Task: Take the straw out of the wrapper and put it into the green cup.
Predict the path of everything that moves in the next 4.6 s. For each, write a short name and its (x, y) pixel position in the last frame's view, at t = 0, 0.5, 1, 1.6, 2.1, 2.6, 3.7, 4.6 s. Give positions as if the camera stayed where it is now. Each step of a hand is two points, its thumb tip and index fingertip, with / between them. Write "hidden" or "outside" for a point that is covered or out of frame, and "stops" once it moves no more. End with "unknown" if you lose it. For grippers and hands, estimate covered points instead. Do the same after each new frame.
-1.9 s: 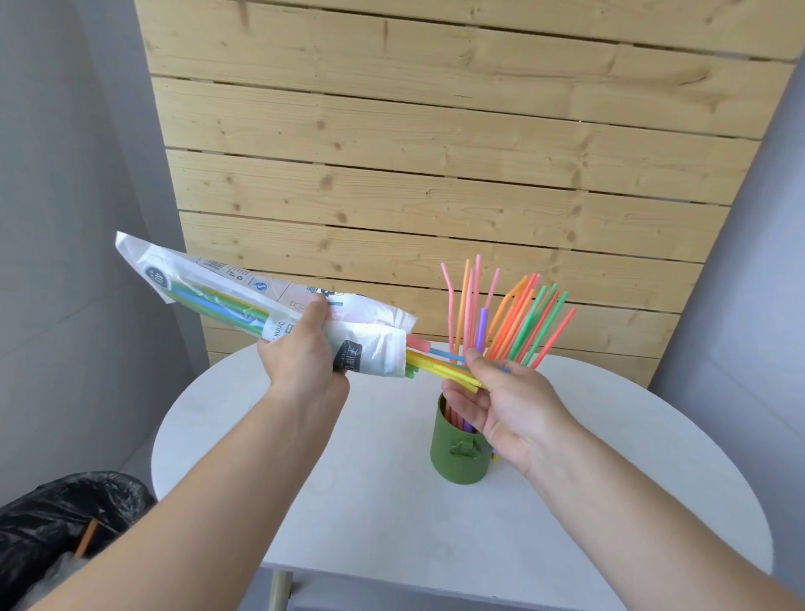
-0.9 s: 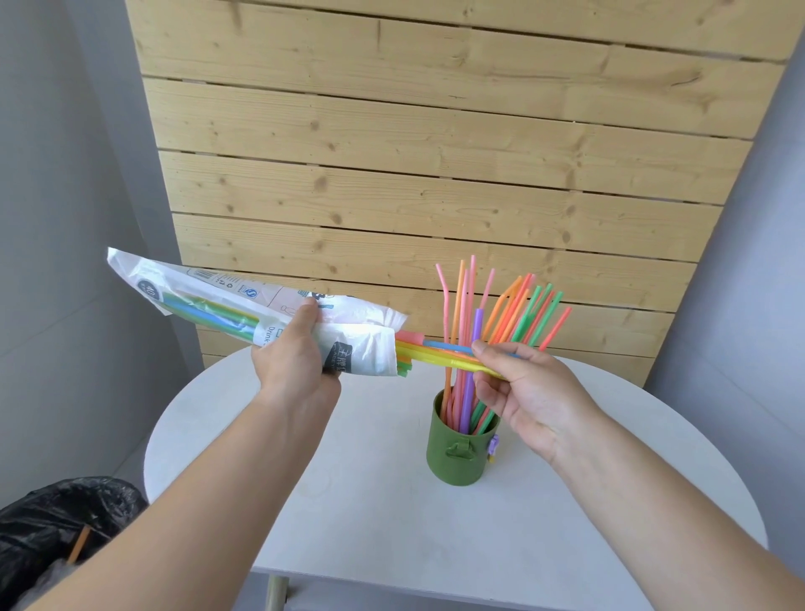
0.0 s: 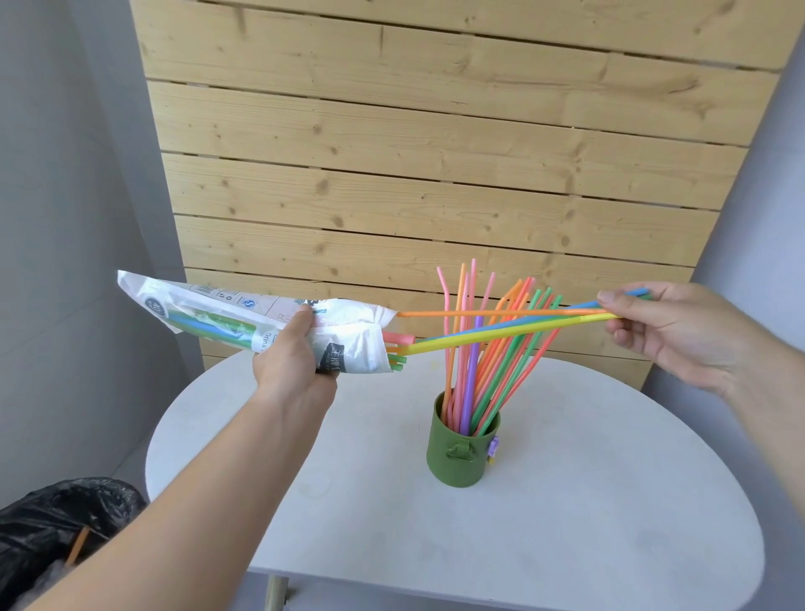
white plastic straw wrapper: (262, 325) (255, 321) (257, 320) (262, 321) (263, 323) (267, 318) (288, 308) (282, 323)
bunch of yellow, blue and orange straws: (522, 322) (560, 348) (504, 340) (476, 345) (476, 372) (476, 372) hidden hidden
bunch of pink, yellow and green straws: hidden hidden hidden hidden hidden (403, 345) (435, 369) (439, 352)
left hand: (319, 307)/(307, 313) (315, 303)/(299, 312) (317, 305)/(303, 313) (321, 306)/(305, 314) (321, 308)/(305, 314) (324, 300)/(315, 307) (343, 299)/(331, 300) (339, 306)/(332, 312)
right hand: (597, 298)/(593, 300) (606, 296)/(613, 302) (507, 294)/(521, 285) (472, 301)/(483, 282) (461, 308)/(477, 251) (477, 287)/(489, 317) (446, 348)/(431, 365) (471, 325)/(466, 357)

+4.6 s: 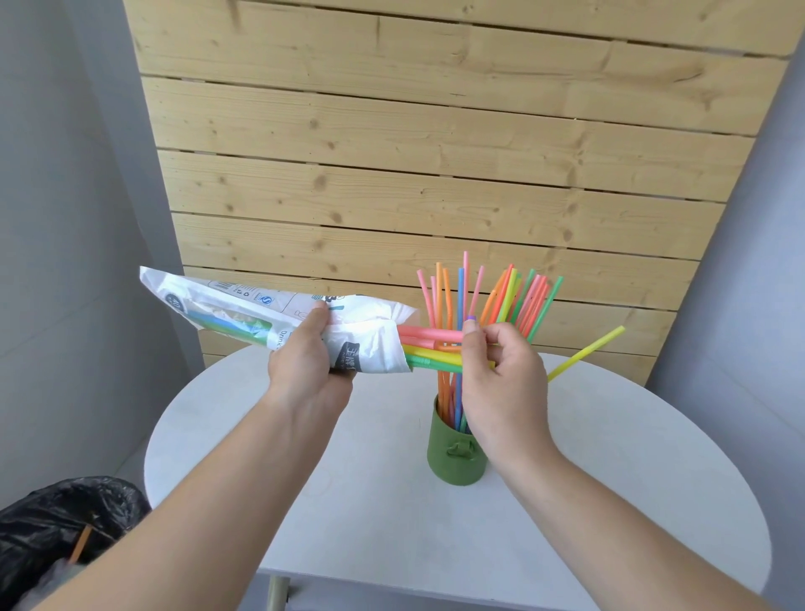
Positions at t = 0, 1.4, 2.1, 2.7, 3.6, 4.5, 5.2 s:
white plastic straw wrapper: (279, 321) (280, 330) (271, 334) (263, 333) (266, 333) (266, 320) (265, 317)
bunch of pink, yellow and green straws: (438, 349) (459, 331) (519, 292) (586, 307) (484, 359) (489, 313) (489, 313)
bunch of green and orange straws: hidden (435, 361) (425, 355) (416, 352) (420, 357) (421, 353) (437, 348)
left hand: (336, 303)/(330, 309) (331, 311)/(328, 316) (323, 312)/(320, 313) (315, 309)/(315, 311) (315, 310)/(314, 313) (318, 301)/(317, 306) (319, 298)/(313, 304)
right hand: (470, 322)/(466, 354) (488, 298)/(496, 326) (572, 240)/(585, 266) (606, 240)/(634, 256) (451, 310)/(486, 302) (437, 319)/(444, 354) (455, 319)/(456, 338)

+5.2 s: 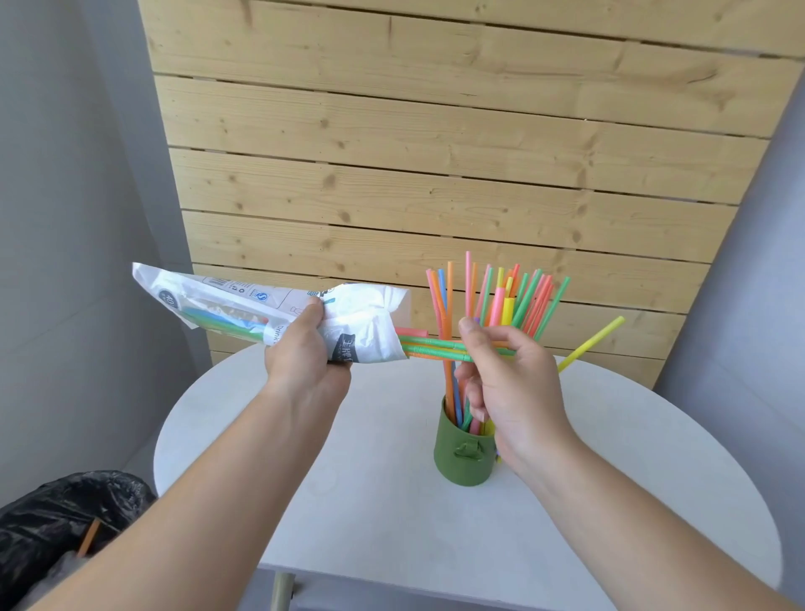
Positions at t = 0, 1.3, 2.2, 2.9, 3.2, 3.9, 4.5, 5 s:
white plastic straw wrapper: (274, 315) (263, 322) (270, 322) (273, 317) (272, 315) (306, 248) (315, 233) (293, 276)
bunch of green and orange straws: (447, 349) (571, 309) (521, 339) (485, 350) (484, 348) hidden hidden hidden
bunch of pink and green straws: hidden (399, 338) (405, 344) (411, 341) (409, 342) (443, 383) (455, 401) (443, 378)
left hand: (328, 297)/(322, 303) (316, 302)/(311, 303) (321, 302)/(319, 305) (326, 299)/(325, 301) (326, 298)/(323, 300) (369, 260)/(358, 252) (386, 265)/(380, 251) (353, 273)/(348, 271)
right hand: (465, 320)/(465, 339) (636, 257)/(641, 276) (530, 279)/(558, 283) (468, 285)/(484, 273) (470, 263)/(485, 221) (472, 349)/(427, 385) (436, 362)/(438, 380) (438, 366)/(420, 383)

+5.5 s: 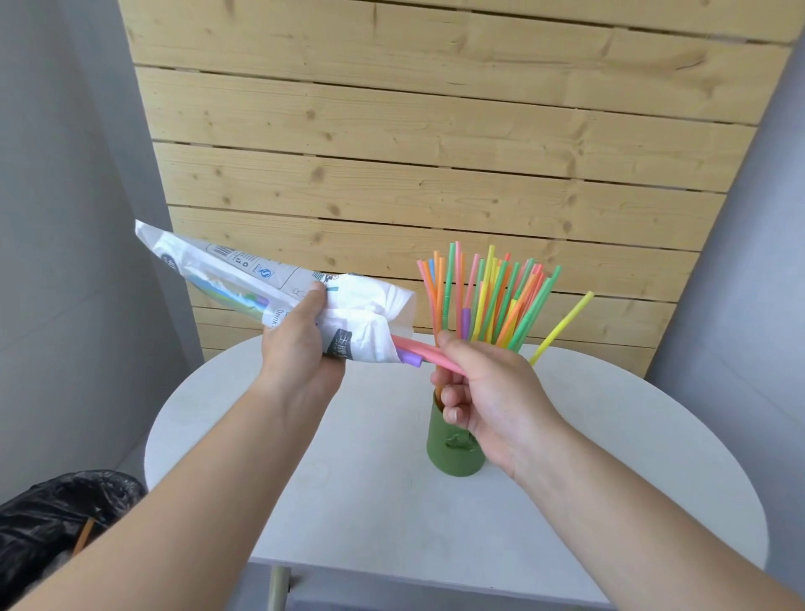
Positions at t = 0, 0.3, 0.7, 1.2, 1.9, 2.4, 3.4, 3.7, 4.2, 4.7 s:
white plastic straw wrapper: (277, 296) (269, 302) (260, 300) (258, 306) (265, 307) (270, 307) (272, 307) stops
bunch of pink and green straws: (430, 354) (430, 331) (467, 302) (493, 294) (565, 306) (523, 319) (496, 348) (481, 349) (483, 354) (486, 361)
bunch of purple and green straws: (409, 358) (398, 343) (392, 330) (390, 334) (395, 336) (402, 339) stops
left hand: (328, 285)/(330, 286) (319, 285)/(328, 288) (310, 280)/(320, 281) (309, 285)/(315, 287) (315, 289)/(319, 289) (321, 289)/(328, 290) stops
right hand: (436, 338)/(431, 355) (460, 320)/(455, 332) (529, 285)/(523, 298) (581, 273)/(572, 289) (618, 275)/(625, 283) (557, 272)/(571, 278) (506, 309)/(516, 302) (483, 317)/(487, 306) (463, 336)/(460, 287) (463, 268)/(471, 234)

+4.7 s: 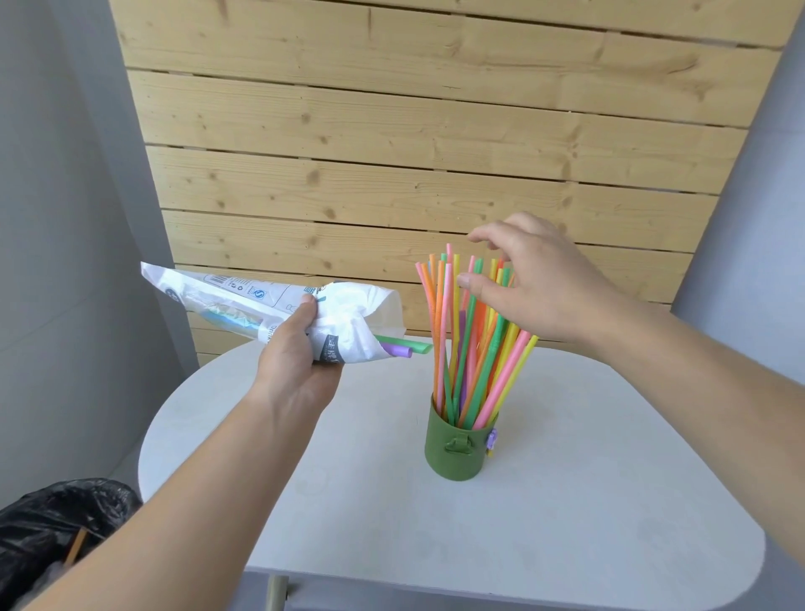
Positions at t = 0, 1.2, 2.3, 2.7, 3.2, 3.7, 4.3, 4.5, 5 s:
white plastic straw wrapper: (273, 312) (338, 214) (250, 270) (249, 290) (252, 294) (254, 297) (263, 296) (266, 294) (264, 289)
bunch of purple and green straws: (402, 348) (447, 419) (440, 367) (445, 342) (537, 294) (563, 284) (505, 341) (487, 358) (469, 352)
bunch of green, yellow and blue straws: hidden hidden hidden hidden hidden (374, 343) (385, 352) stops
left hand: (320, 294)/(330, 295) (402, 258)/(395, 240) (267, 243)/(304, 248) (253, 260)/(292, 262) (252, 263)/(290, 266) (255, 268)/(289, 270) (271, 267)/(306, 271) (273, 264)/(307, 268) (268, 260)/(306, 263)
right hand: (460, 272)/(468, 238) (432, 369)/(406, 373) (433, 351)/(431, 353) (472, 343)/(471, 337) (601, 269)/(592, 266) (615, 249)/(615, 249) (524, 305)/(520, 303) (492, 318)/(493, 314) (450, 320)/(463, 285)

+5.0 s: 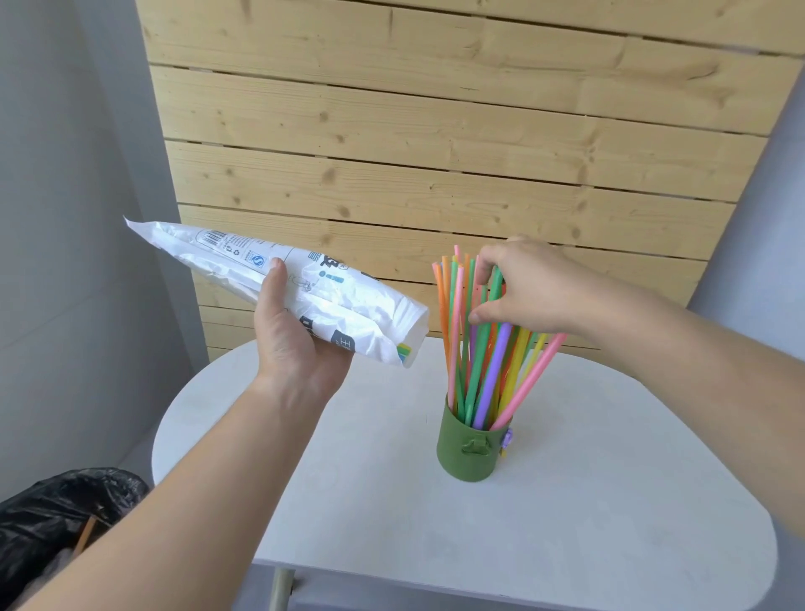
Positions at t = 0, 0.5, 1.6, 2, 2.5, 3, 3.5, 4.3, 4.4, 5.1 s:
white plastic straw wrapper: (282, 285) (286, 288) (276, 260) (355, 193) (365, 199) (285, 249) (295, 253) (288, 238) (301, 207) (339, 197)
bunch of purple and green straws: (488, 353) (493, 374) (493, 374) hidden hidden hidden hidden hidden hidden hidden
bunch of green, yellow and blue straws: (404, 352) (404, 355) (405, 351) (427, 377) (461, 418) (434, 379) (427, 371) (446, 391) (451, 402) (448, 403)
left hand: (288, 257)/(323, 260) (290, 257)/(327, 260) (293, 227)/(329, 238) (401, 211)/(416, 213) (419, 235)/(423, 223) (313, 227)/(343, 240) (324, 236)/(352, 247) (331, 226)/(354, 236) (357, 219)/(380, 229) (388, 217)/(405, 223)
right hand: (466, 321)/(479, 286) (469, 297)/(461, 255) (512, 253)/(493, 287) (480, 354)/(414, 358) (446, 385)/(423, 377) (445, 361)/(419, 375) (421, 363)/(421, 370) (445, 360)/(437, 384) (438, 368)/(439, 389) (463, 351)/(428, 375)

